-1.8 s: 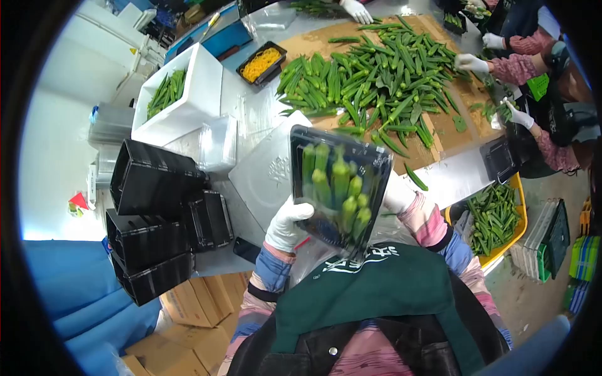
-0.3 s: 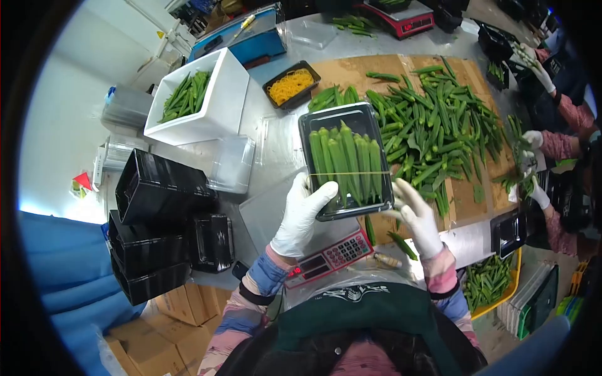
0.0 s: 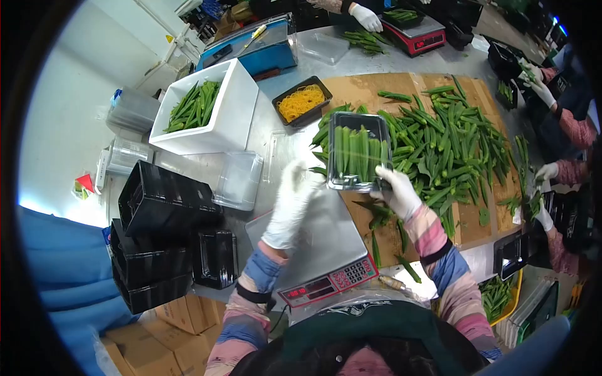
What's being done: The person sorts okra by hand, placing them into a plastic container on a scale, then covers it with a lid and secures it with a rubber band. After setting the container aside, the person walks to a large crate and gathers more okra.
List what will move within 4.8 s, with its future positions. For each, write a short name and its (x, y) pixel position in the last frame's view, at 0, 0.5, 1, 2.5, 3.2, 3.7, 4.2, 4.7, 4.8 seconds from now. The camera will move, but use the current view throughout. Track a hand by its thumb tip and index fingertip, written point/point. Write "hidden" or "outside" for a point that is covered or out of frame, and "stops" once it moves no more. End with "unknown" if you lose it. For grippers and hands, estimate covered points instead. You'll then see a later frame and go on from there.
lidded black tray of okra with rubber band: (359, 151) (361, 83) stops
black plastic tray: (215, 258) (215, 258) hidden (225, 255) (227, 258) (202, 254) (290, 251) (320, 268) (320, 268)
small knife with wooden handle: (391, 282) (391, 282) (391, 282) (391, 282) (391, 282) (386, 279) (392, 284) (435, 297) (440, 301)
left hand: (317, 177)/(303, 160) (249, 182)/(243, 176) (311, 173)/(302, 169) (225, 270)/(219, 265) (220, 265)/(220, 264) (203, 267)/(201, 269) (288, 277)/(290, 268) (431, 228)/(444, 223) (434, 222)/(446, 218)
right hand: (378, 169)/(372, 169) (369, 115)/(363, 118) (416, 249)/(413, 243) (429, 262)/(427, 256) (422, 264)/(421, 259) (393, 283)/(398, 277) (403, 289)/(404, 287) (439, 304)/(433, 304) (442, 309)/(437, 308)

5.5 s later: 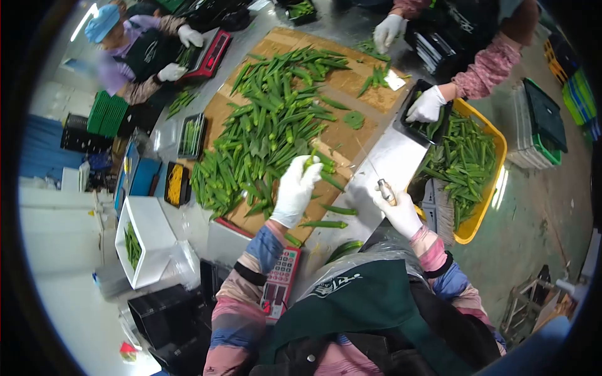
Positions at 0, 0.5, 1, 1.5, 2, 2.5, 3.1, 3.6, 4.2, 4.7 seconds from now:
small knife with wooden handle: (382, 184) (360, 192) (398, 199) (363, 186) (388, 186) (385, 180) (362, 209) (359, 210) (359, 210) hidden
single okra pod: (312, 164) (337, 199) (299, 241) (205, 273) (213, 278) (222, 284) (220, 316) hidden hidden hidden
left hand: (317, 167)/(317, 163) (349, 197)/(354, 199) (297, 212)/(306, 202) (214, 269)/(201, 261) (222, 278)/(213, 272) (227, 278)/(210, 273) (242, 305)/(237, 292) (316, 298)/(307, 282) (372, 219)/(362, 214) (341, 301)/(331, 297)
right hand: (375, 202)/(373, 191) (362, 201)/(363, 192) (407, 203)/(412, 197) (362, 197)/(366, 187) (387, 198)/(389, 187) (390, 195)/(393, 183) (357, 225)/(364, 213) (410, 260)/(418, 246) (517, 269)/(519, 264) (508, 247)/(507, 242)

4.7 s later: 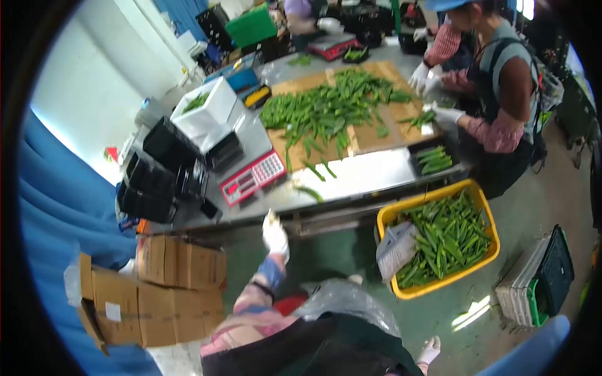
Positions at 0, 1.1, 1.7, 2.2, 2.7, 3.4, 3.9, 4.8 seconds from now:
left hand: (275, 219)/(273, 212) (385, 213)/(369, 200) (500, 234)/(498, 217) (552, 196)/(549, 190) (568, 151)/(565, 148) (540, 93)/(537, 91) (538, 76)/(534, 74) (536, 66)/(533, 64)
right hand: (434, 338)/(437, 335) (451, 341)/(451, 341) (509, 322)/(510, 320) (541, 286)/(540, 284) (564, 226)/(562, 226) (566, 157)/(564, 158) (554, 77)/(552, 76) (550, 63)/(546, 62)

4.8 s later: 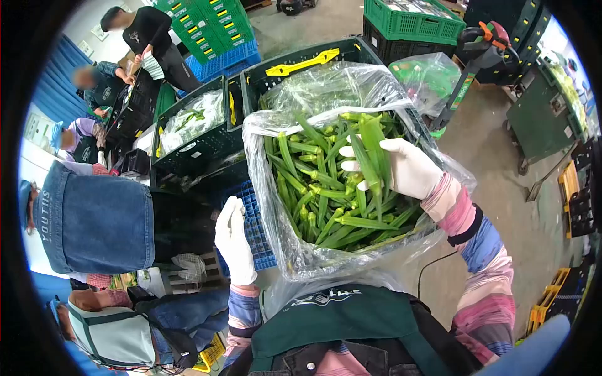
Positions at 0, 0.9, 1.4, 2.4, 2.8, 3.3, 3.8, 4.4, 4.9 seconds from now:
handful of okra pods: (371, 158) (357, 165) (351, 197) hidden hidden hidden hidden hidden hidden
handful of okra pods: hidden hidden hidden (380, 157) (387, 148) (364, 157) (401, 153) hidden hidden
clear plastic crate liner: (343, 155) (343, 155) (343, 155) (343, 155) (343, 155) (343, 155) (343, 155) (343, 155) (335, 132)
left hand: (237, 213)/(233, 200) (237, 216)/(234, 203) (233, 219)/(231, 206) (216, 225)/(213, 212) (217, 225)/(214, 212) (222, 225)/(219, 212) (227, 226)/(222, 214) (286, 219)/(259, 190) (325, 113)/(313, 103)
right hand: (383, 142)/(350, 141) (373, 136)/(345, 142) (386, 185)/(370, 156) (385, 131)/(355, 128) (385, 111)/(348, 115) (383, 109)/(355, 118) (396, 109)/(377, 119) (412, 128)/(415, 98) (371, 97)/(370, 96)

